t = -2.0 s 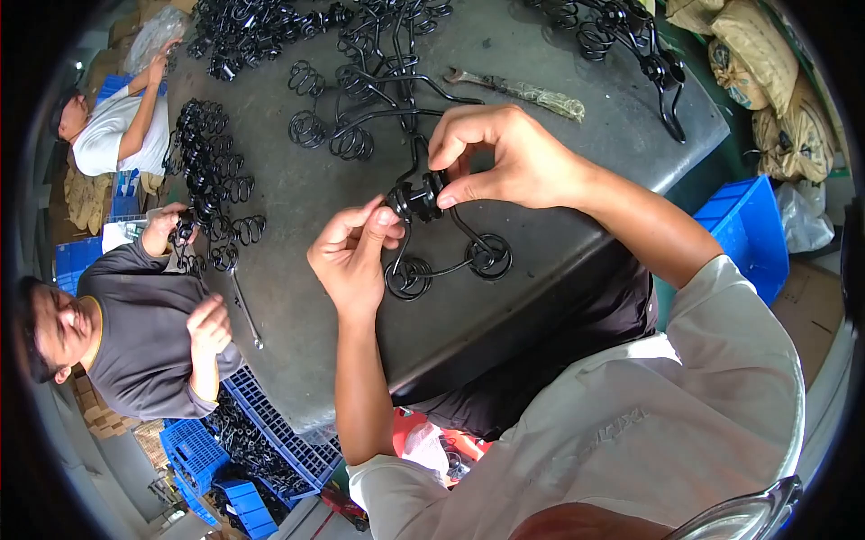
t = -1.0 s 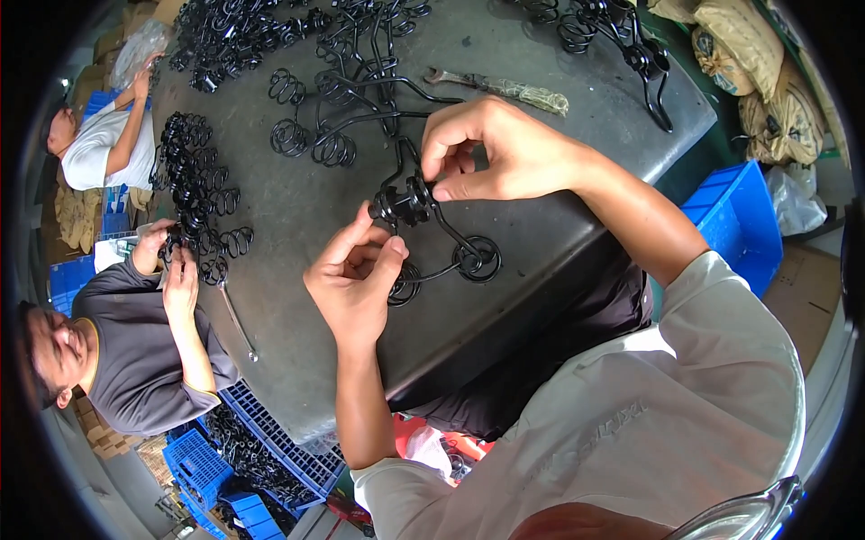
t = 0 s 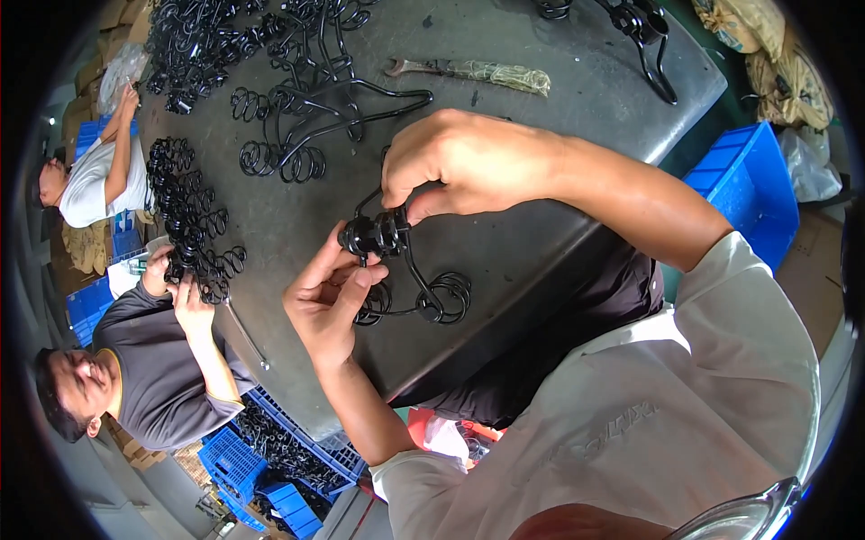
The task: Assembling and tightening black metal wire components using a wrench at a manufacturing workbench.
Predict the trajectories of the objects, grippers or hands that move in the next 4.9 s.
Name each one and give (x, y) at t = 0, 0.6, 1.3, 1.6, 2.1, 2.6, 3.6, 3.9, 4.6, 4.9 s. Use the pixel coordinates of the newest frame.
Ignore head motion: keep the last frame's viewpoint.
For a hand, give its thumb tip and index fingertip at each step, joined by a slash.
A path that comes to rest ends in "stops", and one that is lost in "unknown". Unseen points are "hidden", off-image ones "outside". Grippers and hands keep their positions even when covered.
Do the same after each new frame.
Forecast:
black wire saddle spring frame with clamp: (388, 256) (388, 258) (364, 242) (361, 242) (364, 243) (354, 244) (356, 242) (361, 238) stops
small black clamp plate: (404, 217) (450, 177) (504, 132) (504, 132) (500, 130) (496, 129) (431, 182) (403, 190) (348, 215) (349, 214)
small black nut: hidden hidden hidden hidden (440, 176) (440, 176) (412, 208) hidden hidden hidden
left hand: (366, 269)/(340, 224) (367, 269)/(340, 227) (348, 258)/(318, 222) (343, 261)/(315, 225) (344, 262)/(316, 227) (335, 263)/(306, 230) (333, 258)/(309, 224) (340, 255)/(315, 222) stops
right hand: (419, 222)/(403, 203) (420, 205)/(408, 188) (376, 228)/(350, 187) (367, 228)/(364, 193) (366, 119)/(381, 114) (510, 145)/(482, 112) (431, 203)/(409, 200) (425, 193)/(403, 186) (376, 196)/(351, 197) (381, 205)/(349, 191)

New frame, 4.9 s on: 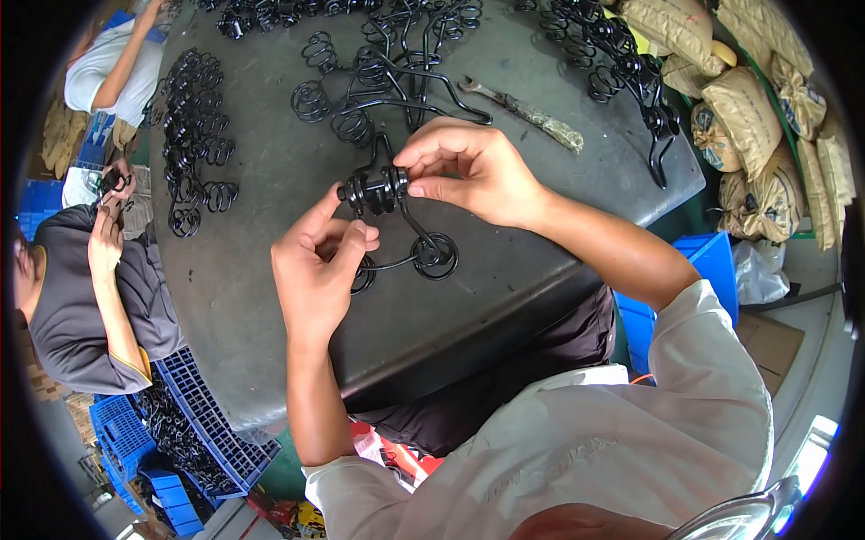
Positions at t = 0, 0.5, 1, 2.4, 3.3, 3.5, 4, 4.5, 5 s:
black wire saddle spring frame with clamp: (384, 215) (382, 214) (379, 213) (370, 209) (359, 216) stops
left hand: (358, 224)/(345, 184) (355, 225)/(343, 184) (398, 184)/(351, 215) (382, 176)/(338, 195) (335, 225)/(324, 198) (341, 228)/(330, 198) (347, 231)/(329, 195) (343, 233)/(329, 200) (354, 223)/(332, 206)
right hand: (416, 192)/(396, 166) (411, 193)/(403, 168) (403, 193)/(401, 181) (395, 188)/(393, 173) (387, 184)/(392, 171) (403, 187)/(393, 172) (395, 192)/(391, 173) (397, 198)/(397, 179) (400, 198)/(393, 178)

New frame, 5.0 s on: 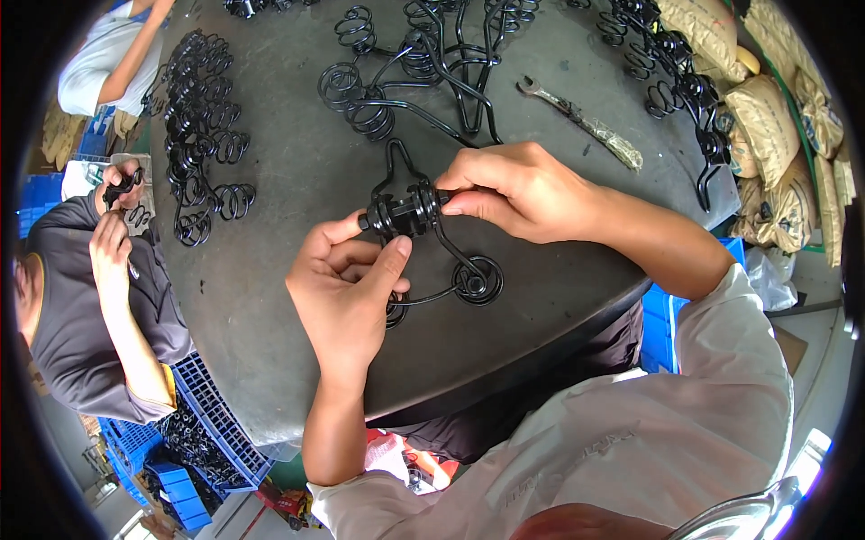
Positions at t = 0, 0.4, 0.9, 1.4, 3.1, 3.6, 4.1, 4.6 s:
left hand: (401, 240)/(373, 217) (377, 219)/(368, 225) (368, 203)/(361, 234) (376, 205)/(368, 237) (369, 209)/(362, 240) (375, 206)/(368, 235) (357, 217)/(368, 245) (366, 232)/(382, 251)
right hand: (454, 213)/(448, 190) (451, 220)/(447, 199) (449, 215)/(447, 201) (450, 217)/(444, 198) (432, 212)/(452, 201) (444, 213)/(466, 205) (440, 212)/(465, 214) (455, 210)/(468, 203)

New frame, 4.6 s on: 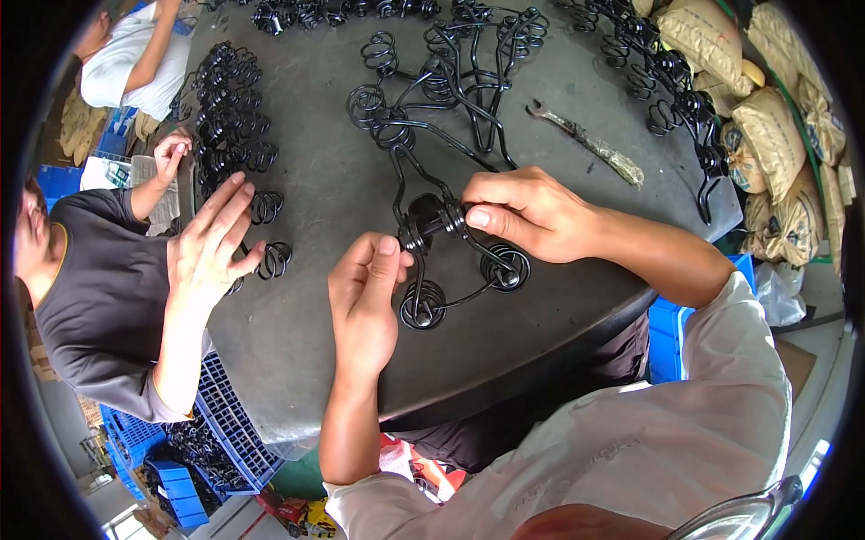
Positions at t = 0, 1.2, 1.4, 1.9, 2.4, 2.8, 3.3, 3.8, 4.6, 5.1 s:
black wire saddle spring frame with clamp: (438, 240) (449, 247) (450, 248) (446, 259) (454, 261) (457, 259) (441, 247) (444, 253) (460, 238) (440, 236)
left hand: (387, 239)/(401, 258) (407, 249)/(401, 250) (417, 245)/(423, 243) (460, 277)/(432, 217) (468, 277)/(415, 217) (450, 280)/(430, 246) (409, 259)/(421, 249) (401, 260)/(419, 247) (479, 268)/(456, 282) (420, 243)/(438, 280)
right hand: (469, 221)/(480, 215) (472, 211)/(483, 214) (472, 227)/(481, 217) (465, 241)/(467, 251) (447, 242)/(479, 259) (441, 243)/(463, 254) (398, 203)/(421, 239) (418, 226)/(446, 186) (386, 192)/(436, 228) (386, 170)/(441, 197)

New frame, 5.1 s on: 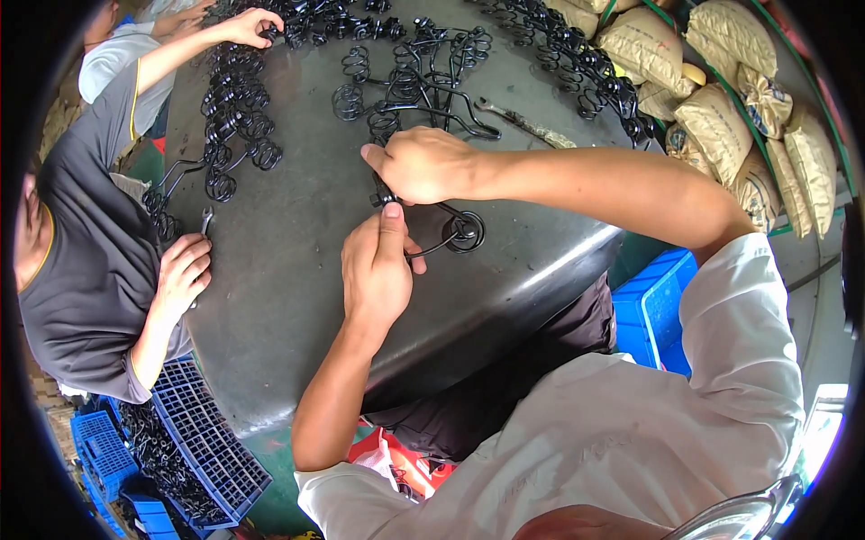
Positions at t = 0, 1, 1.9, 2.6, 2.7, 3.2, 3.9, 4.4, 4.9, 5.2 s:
black wire saddle spring frame with clamp: (409, 202) (389, 221) (407, 211) (421, 228) (420, 228) (415, 228) (402, 196) (352, 201) (348, 204) (332, 213)
open-end wrench with wrapped handle: (530, 128) (530, 128) (530, 128) (530, 128) (530, 128) (530, 128) (530, 128) (530, 128) (530, 128) (524, 109)
left hand: (394, 199)/(409, 241) (371, 217)/(365, 220) (241, 270)/(380, 186) (369, 270)/(390, 227) (361, 272)/(388, 225) (343, 269)/(372, 225) (244, 209)/(365, 167) (284, 191)/(332, 184) (278, 191)/(336, 173) (270, 199)/(322, 179)
right hand: (365, 149)/(408, 178) (404, 271)/(392, 223) (429, 123)/(397, 132) (415, 146)/(398, 149) (416, 144)/(398, 148) (413, 140)/(396, 146) (430, 125)/(423, 151) (407, 147)/(405, 169) (393, 169)/(414, 198) (482, 106)/(497, 95)

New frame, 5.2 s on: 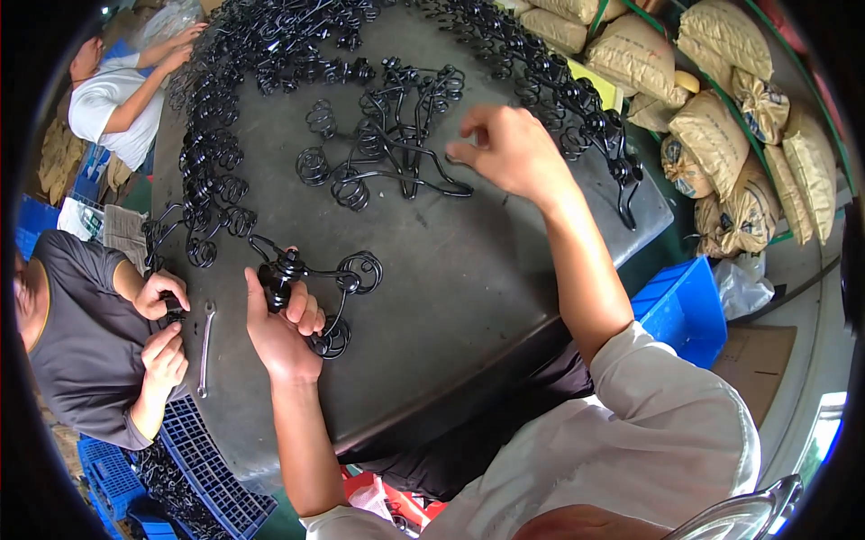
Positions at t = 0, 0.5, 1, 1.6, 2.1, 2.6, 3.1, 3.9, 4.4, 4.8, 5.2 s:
black wire saddle spring frame with clamp: (304, 283) (320, 287) (354, 314) (361, 326) (372, 337) (345, 312) (310, 309) (359, 326) (363, 334) (335, 315) (326, 321)
open-end wrench with wrapped handle: (499, 160) (484, 127) (395, 268) (393, 278) (404, 279) (376, 282) (387, 246) (380, 260) (379, 267) (364, 280) (374, 284)
left hand: (244, 273)/(292, 249) (252, 265)/(312, 252) (287, 271)/(356, 281) (310, 270)/(368, 309) (329, 272)/(389, 322) (295, 268)/(352, 290) (256, 269)/(311, 277) (315, 270)/(368, 304) (325, 273)/(382, 319) (280, 275)/(347, 292) (249, 286)/(330, 286)
right hand: (453, 157)/(470, 142) (467, 110)/(468, 124) (380, 288)/(386, 265) (382, 300)/(382, 281) (393, 308)/(397, 283) (362, 301)/(376, 282) (388, 260)/(361, 233) (394, 276)/(362, 265) (393, 286)/(361, 279) (373, 293)/(350, 274) (377, 299)/(358, 278)

